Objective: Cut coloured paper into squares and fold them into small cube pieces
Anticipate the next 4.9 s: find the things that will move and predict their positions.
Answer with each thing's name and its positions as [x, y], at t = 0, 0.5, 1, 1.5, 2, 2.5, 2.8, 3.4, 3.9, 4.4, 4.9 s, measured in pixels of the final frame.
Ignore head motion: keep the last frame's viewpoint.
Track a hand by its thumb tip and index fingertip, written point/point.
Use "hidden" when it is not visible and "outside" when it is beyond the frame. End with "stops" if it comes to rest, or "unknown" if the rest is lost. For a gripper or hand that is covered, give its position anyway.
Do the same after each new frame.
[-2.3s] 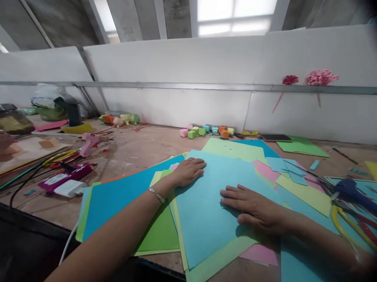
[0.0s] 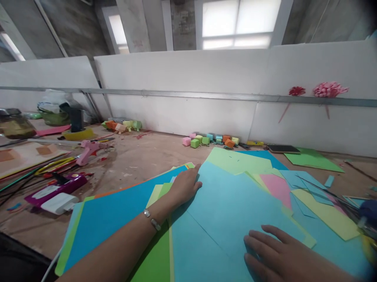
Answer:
light blue cut paper sheet: [239, 211] [237, 209] [233, 214] [244, 209] [253, 205] [253, 206] [252, 206] [247, 206] stops
dark blue paper sheet: [109, 219] [109, 219] [109, 219] [109, 219] [109, 219] [106, 214] [107, 212] [106, 219] [81, 230] [62, 229] [71, 226]
left hand: [199, 182]/[201, 166] [185, 160]/[181, 150] [180, 162]/[180, 166] [177, 178]/[182, 177] [175, 174]/[177, 171] [175, 169]/[175, 171] [174, 158]/[173, 168] [176, 168]/[164, 175] [170, 163]/[168, 170] [172, 150]/[167, 160] [178, 172]/[178, 158]
right hand: [256, 265]/[244, 258] [256, 245]/[243, 235] [259, 256]/[249, 258] [265, 243]/[233, 230] [271, 238]/[243, 221] [269, 236]/[243, 220] [268, 236]/[242, 220] [264, 253]/[244, 220] [190, 164]/[192, 172] [187, 166]/[198, 167] [182, 160]/[194, 164]

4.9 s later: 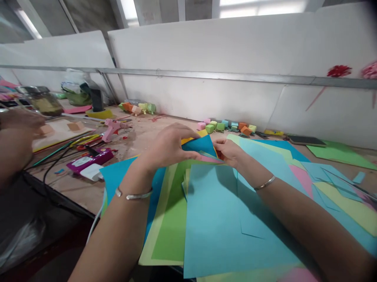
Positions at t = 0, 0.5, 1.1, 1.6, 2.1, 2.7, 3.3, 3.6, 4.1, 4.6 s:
yellow paper sheet: [200, 136] [225, 159] [264, 195] [257, 207] [277, 198] [274, 203] [271, 207] [272, 211] [270, 212] [274, 212]
dark blue paper sheet: [130, 184] [134, 186] [138, 188] stops

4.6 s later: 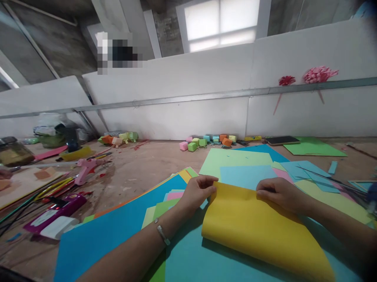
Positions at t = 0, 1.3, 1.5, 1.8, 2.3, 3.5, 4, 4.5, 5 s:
yellow paper sheet: [259, 227] [257, 219] [259, 221] [259, 222] [261, 221] [262, 227] [262, 226] [258, 223] [261, 227]
left hand: [221, 188]/[220, 182] [211, 187]/[212, 192] [210, 192]/[213, 197] [210, 194]/[213, 200] [211, 198]/[217, 204] [272, 225]/[278, 212] [268, 228]/[274, 209] stops
right hand: [256, 191]/[261, 200] [265, 184]/[271, 192] [266, 184]/[268, 192] [266, 184]/[269, 191] [265, 186]/[271, 191] [265, 187]/[269, 189] [276, 184]/[269, 187] [285, 249]/[282, 249] [306, 217]/[293, 209]

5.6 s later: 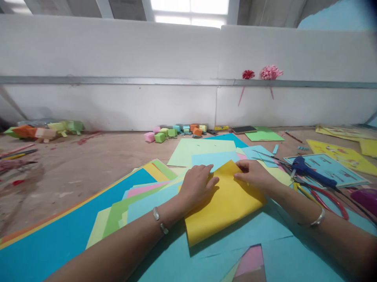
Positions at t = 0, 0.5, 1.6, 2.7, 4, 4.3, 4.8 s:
yellow paper sheet: [223, 201] [220, 213] [219, 217] [240, 197] [231, 184] [226, 177] [218, 172]
left hand: [216, 178]/[215, 169] [219, 176]/[215, 183] [226, 171]/[218, 181] [217, 164]/[212, 176] [205, 162]/[199, 166] [201, 160]/[196, 163] [194, 158]/[190, 161]
right hand: [237, 176]/[231, 173] [237, 167]/[236, 171] [239, 170]/[241, 178] [251, 148]/[254, 158] [238, 161]/[241, 170] stops

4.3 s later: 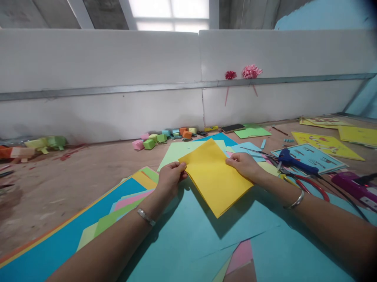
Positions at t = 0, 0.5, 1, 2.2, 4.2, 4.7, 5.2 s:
yellow paper sheet: [215, 176] [208, 173] [210, 185] [211, 186] [213, 189] [213, 192] [211, 196]
left hand: [189, 163]/[184, 166] [182, 161]/[179, 165] [184, 171]/[184, 162] [216, 190]/[212, 173] [211, 190]/[217, 178] [211, 195]/[219, 184] [197, 183]/[198, 182]
right hand: [226, 162]/[230, 168] [227, 162]/[231, 167] [231, 176]/[233, 179] unknown

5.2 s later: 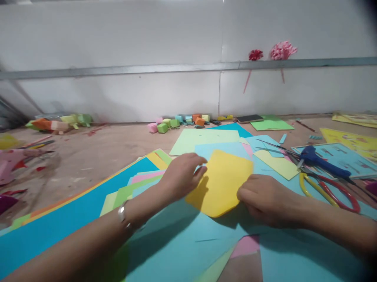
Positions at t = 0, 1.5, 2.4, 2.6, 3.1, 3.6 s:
left hand: [208, 170]/[209, 170] [195, 209]/[198, 212] [191, 213]/[199, 216] [196, 215]/[203, 219] [202, 217]/[202, 220] [201, 213]/[202, 216]
right hand: [242, 197]/[246, 204] [235, 177]/[248, 185] [245, 170]/[250, 174] [241, 174]/[251, 180] [239, 177]/[246, 184] [240, 177]/[247, 185]

